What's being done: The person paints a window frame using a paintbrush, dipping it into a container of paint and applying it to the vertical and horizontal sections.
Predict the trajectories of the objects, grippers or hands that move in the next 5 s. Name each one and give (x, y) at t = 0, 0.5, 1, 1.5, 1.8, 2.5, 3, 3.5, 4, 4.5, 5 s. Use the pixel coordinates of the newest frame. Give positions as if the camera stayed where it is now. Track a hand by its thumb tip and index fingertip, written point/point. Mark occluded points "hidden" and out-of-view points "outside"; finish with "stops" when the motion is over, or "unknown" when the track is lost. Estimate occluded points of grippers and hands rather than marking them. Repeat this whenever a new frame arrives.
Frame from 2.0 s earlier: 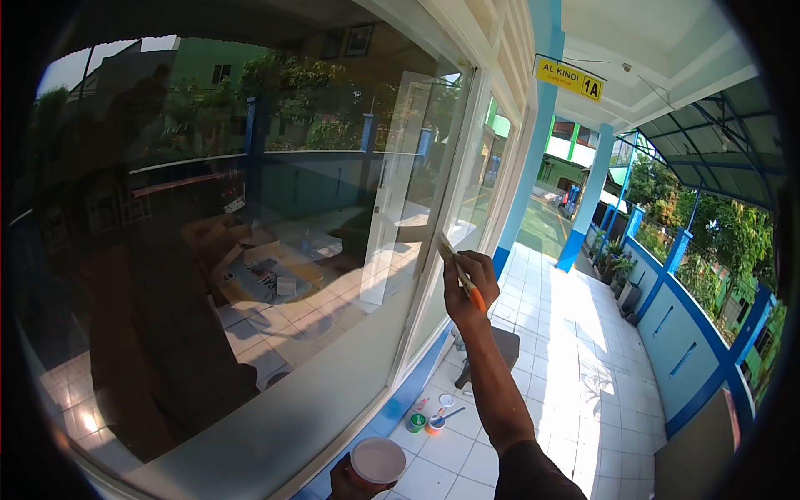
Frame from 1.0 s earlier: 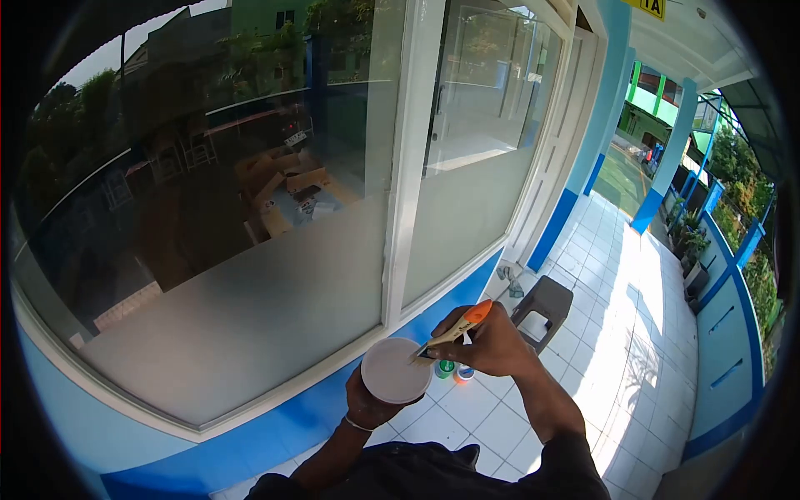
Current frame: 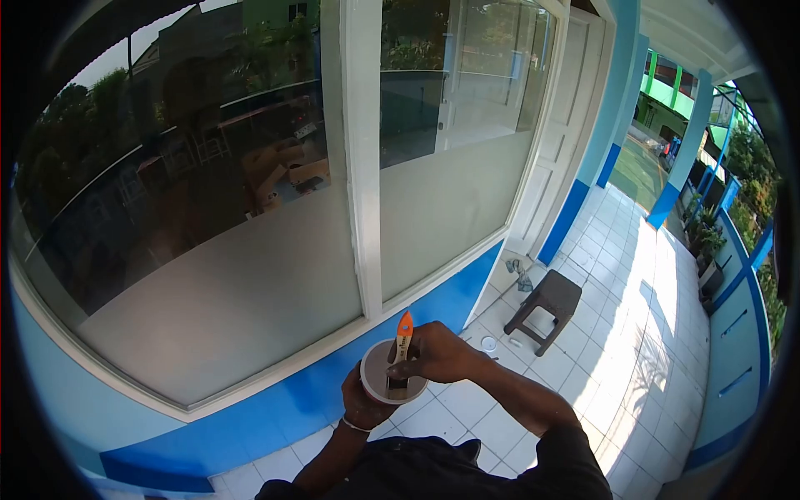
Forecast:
paintbrush with orange-tipped wooden handle: (401, 350) (437, 352) (460, 332) (426, 255) (411, 292) (430, 187) (404, 312) (412, 253) (406, 325) (423, 290) (421, 310)
small round paint container: (392, 372) (408, 387) (395, 392) (350, 391) (338, 384) (332, 385) (335, 389) (326, 390) (327, 390) (325, 387) (345, 380)
left hand: (358, 362)/(392, 348) (374, 373)/(407, 366) (367, 382)/(396, 372) (365, 400)/(364, 380) (323, 379)/(345, 370) (323, 382)/(344, 371) (319, 382)/(342, 373) (328, 392)/(337, 376) (323, 388)/(336, 376) (309, 379)/(336, 370) (322, 374)/(349, 357)
right hand: (393, 373)/(399, 358) (422, 369)/(425, 361) (459, 327)/(451, 328) (432, 251)/(424, 251) (410, 284)/(409, 285) (420, 174)/(424, 180) (400, 303)/(403, 306) (408, 247)/(413, 248) (404, 316)/(406, 317) (417, 289)/(422, 284) (412, 313)/(414, 304)

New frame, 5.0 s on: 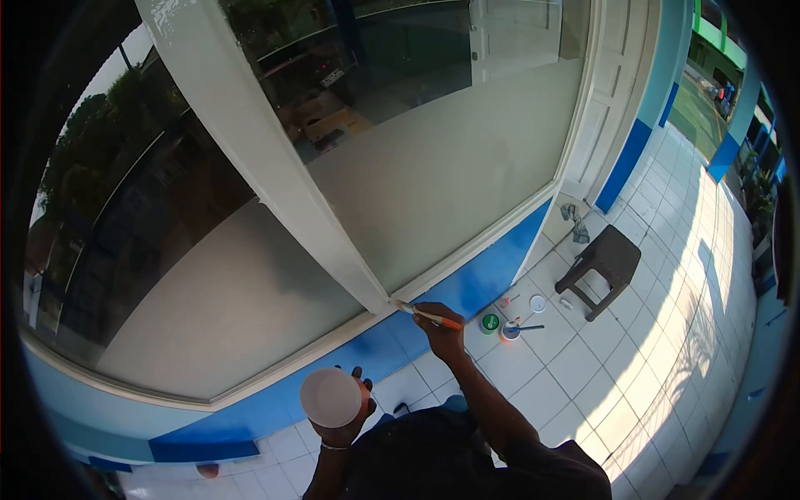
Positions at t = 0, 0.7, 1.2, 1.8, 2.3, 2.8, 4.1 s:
paintbrush with orange-tipped wooden handle: (428, 315) (414, 280) (400, 216) (423, 296) (414, 260) (428, 361) (465, 338)
small round paint container: (331, 397) (387, 418) (385, 422) (392, 424) (395, 423) (414, 386) (458, 362)
left hand: (306, 392)/(338, 371) (370, 426)/(382, 394) (359, 436)/(373, 403) (400, 429)/(390, 400) (369, 437)/(382, 405) (377, 401)/(396, 365) (424, 377)/(440, 340)
right hand: (415, 318)/(418, 307) (399, 287)/(397, 276) (392, 226)/(396, 212) (414, 301)/(414, 292) (404, 271)/(407, 257) (428, 380)/(416, 367) (463, 358)/(457, 341)

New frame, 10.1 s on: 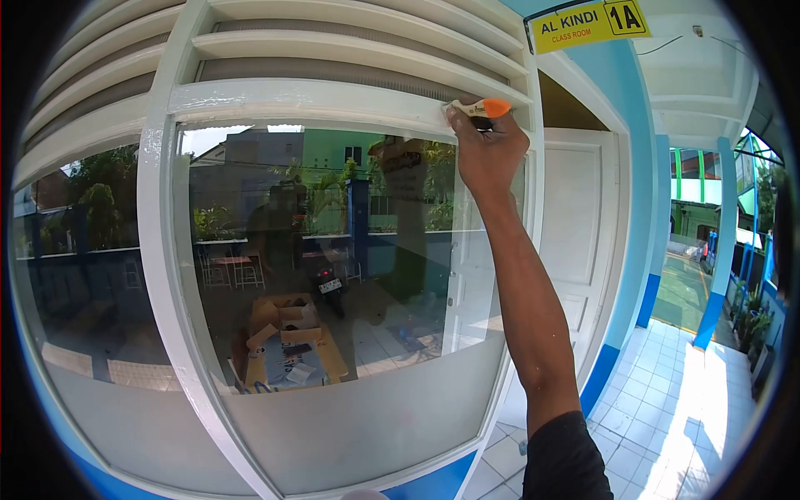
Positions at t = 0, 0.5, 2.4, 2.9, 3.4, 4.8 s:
paintbrush with orange-tipped wooden handle: hidden hidden (556, 128) (501, 106) (526, 116) hidden

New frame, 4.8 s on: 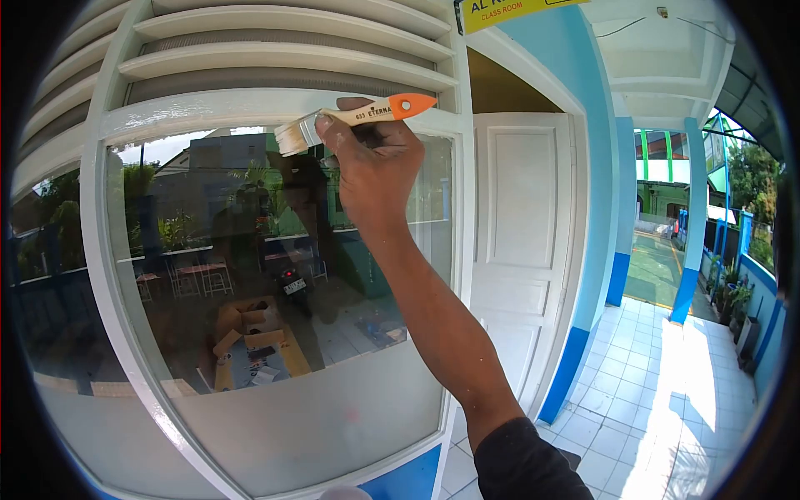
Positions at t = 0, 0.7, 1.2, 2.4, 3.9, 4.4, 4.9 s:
paintbrush with orange-tipped wooden handle: hidden outside outside (424, 212) (483, 110) (453, 89) (307, 79)
small round paint container: hidden outside outside outside (358, 473) (351, 480) (312, 493)

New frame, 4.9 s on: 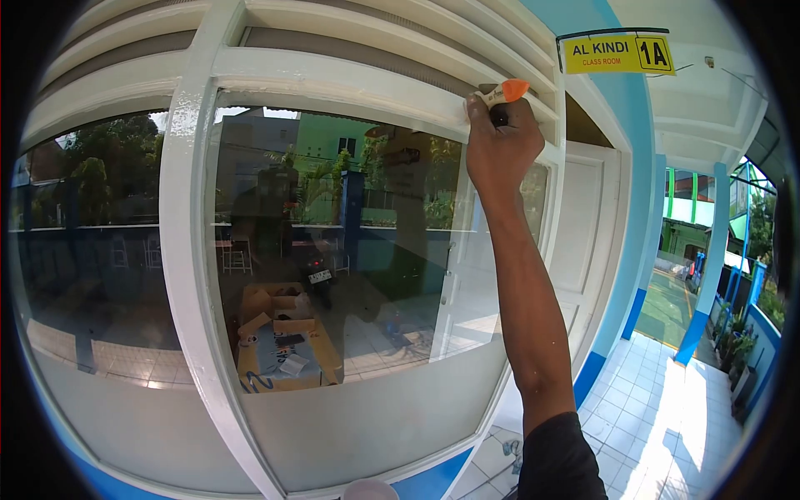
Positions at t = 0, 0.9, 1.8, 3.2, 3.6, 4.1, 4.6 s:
paintbrush with orange-tipped wooden handle: (498, 96) (432, 66) (487, 79) (428, 50) (520, 107) (543, 186) (555, 259)
small round paint container: (370, 491) (336, 497) outside outside (343, 498) outside outside
left hand: outside/(367, 491) outside/(335, 494) outside outside/(320, 499) outside/(342, 499) unknown
right hand: (476, 102)/(486, 93) (410, 73)/(421, 67) (465, 83)/(478, 74) (406, 53)/(421, 45) (511, 96)/(517, 98) unknown

